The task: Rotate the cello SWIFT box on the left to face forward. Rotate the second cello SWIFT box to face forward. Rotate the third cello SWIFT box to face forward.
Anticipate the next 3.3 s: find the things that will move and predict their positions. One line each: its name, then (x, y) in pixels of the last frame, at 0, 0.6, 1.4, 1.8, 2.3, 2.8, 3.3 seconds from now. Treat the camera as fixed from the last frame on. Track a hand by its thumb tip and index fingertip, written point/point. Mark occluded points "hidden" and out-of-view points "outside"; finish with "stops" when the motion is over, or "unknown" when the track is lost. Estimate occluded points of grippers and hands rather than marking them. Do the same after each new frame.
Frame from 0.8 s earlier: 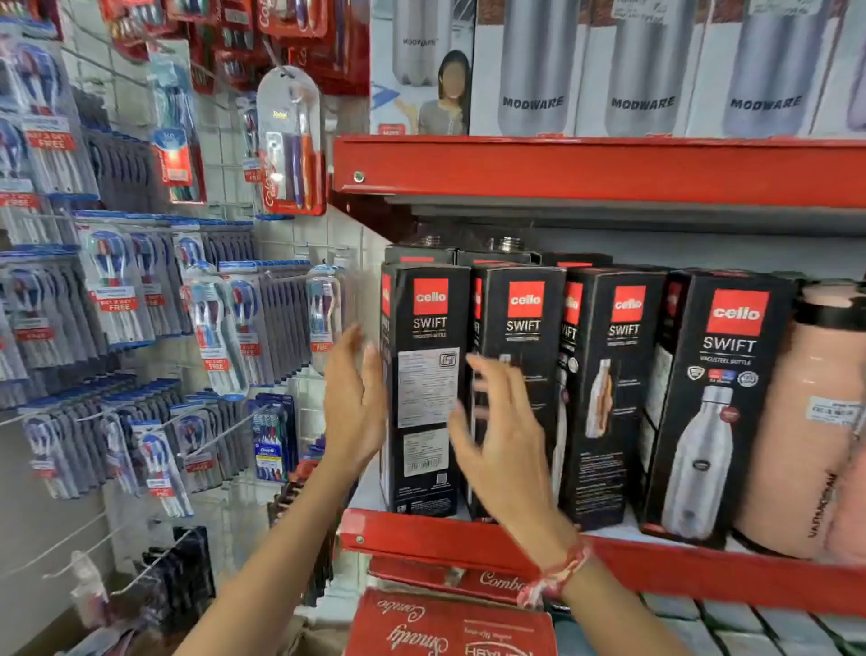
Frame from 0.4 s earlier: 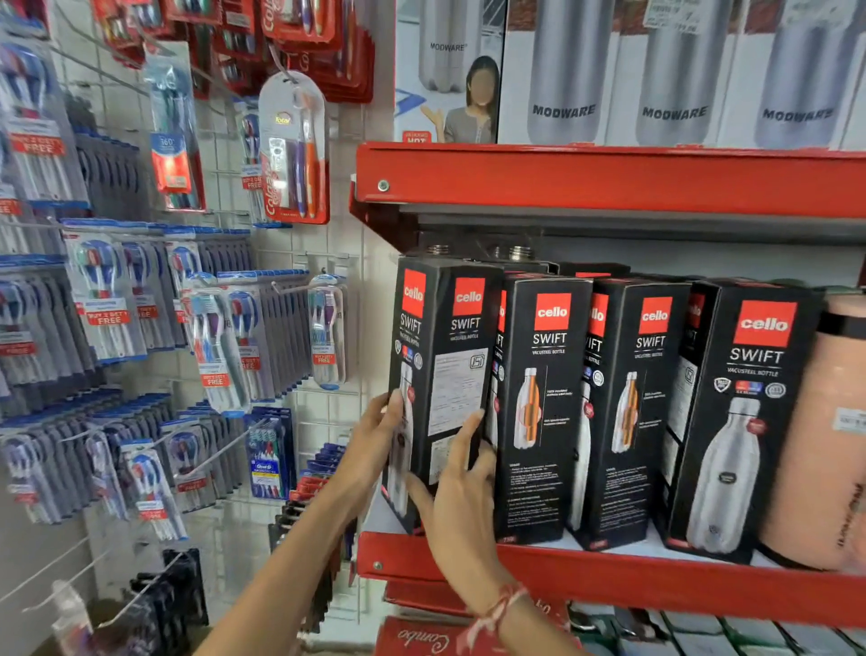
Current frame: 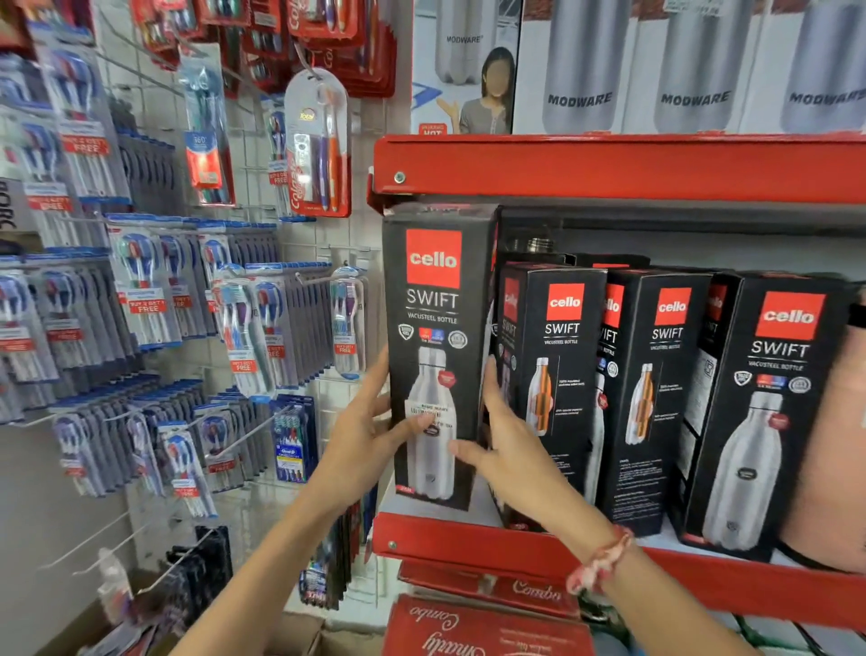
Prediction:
black cello SWIFT box with price sticker: (438, 354) (442, 391) stops
black cello SWIFT bottle box: (551, 392) (551, 392) (547, 364) (554, 373) (541, 397) stops
black cello SWIFT bottle box: (647, 402) (647, 402) (647, 402) (647, 402) (647, 402) (639, 401) (671, 378)
left hand: (426, 420)/(402, 344) (434, 438)/(406, 374) (511, 422)/(468, 356) (550, 438)/(504, 337) (531, 446)/(492, 361) (537, 430)/(540, 381) (633, 446)/(592, 372)
right hand: (447, 438)/(490, 350) (466, 443)/(483, 376) (530, 427)/(623, 334) (565, 431)/(609, 327) (561, 436)/(584, 349) (616, 430)/(690, 375) (651, 438)/(739, 358)

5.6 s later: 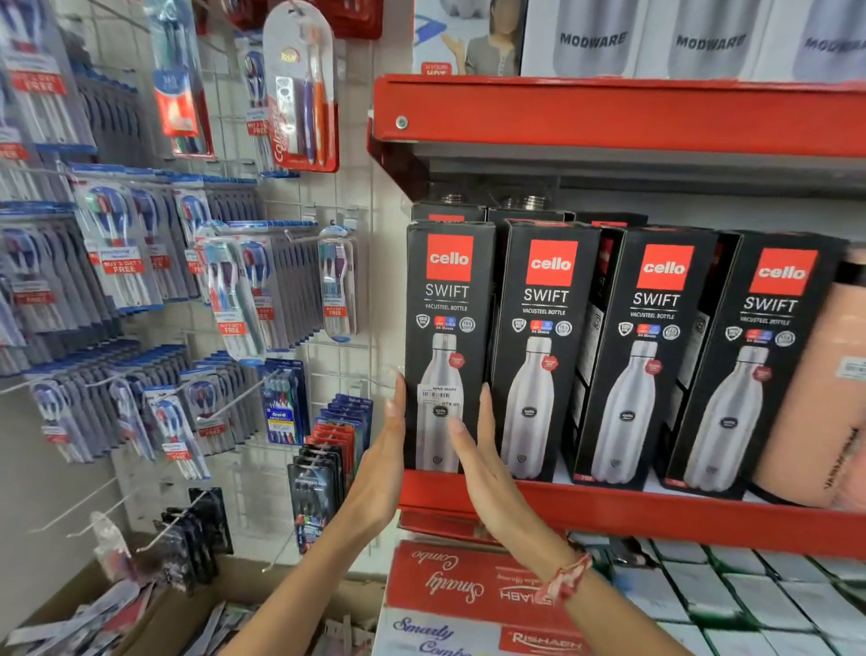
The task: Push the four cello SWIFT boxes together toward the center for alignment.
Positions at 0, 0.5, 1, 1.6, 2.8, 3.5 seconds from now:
black cello SWIFT bottle box: (748, 363) (748, 363) (748, 363) (748, 363) (748, 363) (729, 364)
right hand: (453, 415)/(486, 375) (587, 418)/(569, 411) (606, 415)/(557, 415) (683, 439)/(667, 422) (736, 428)/(694, 423) (773, 432)/(729, 441)

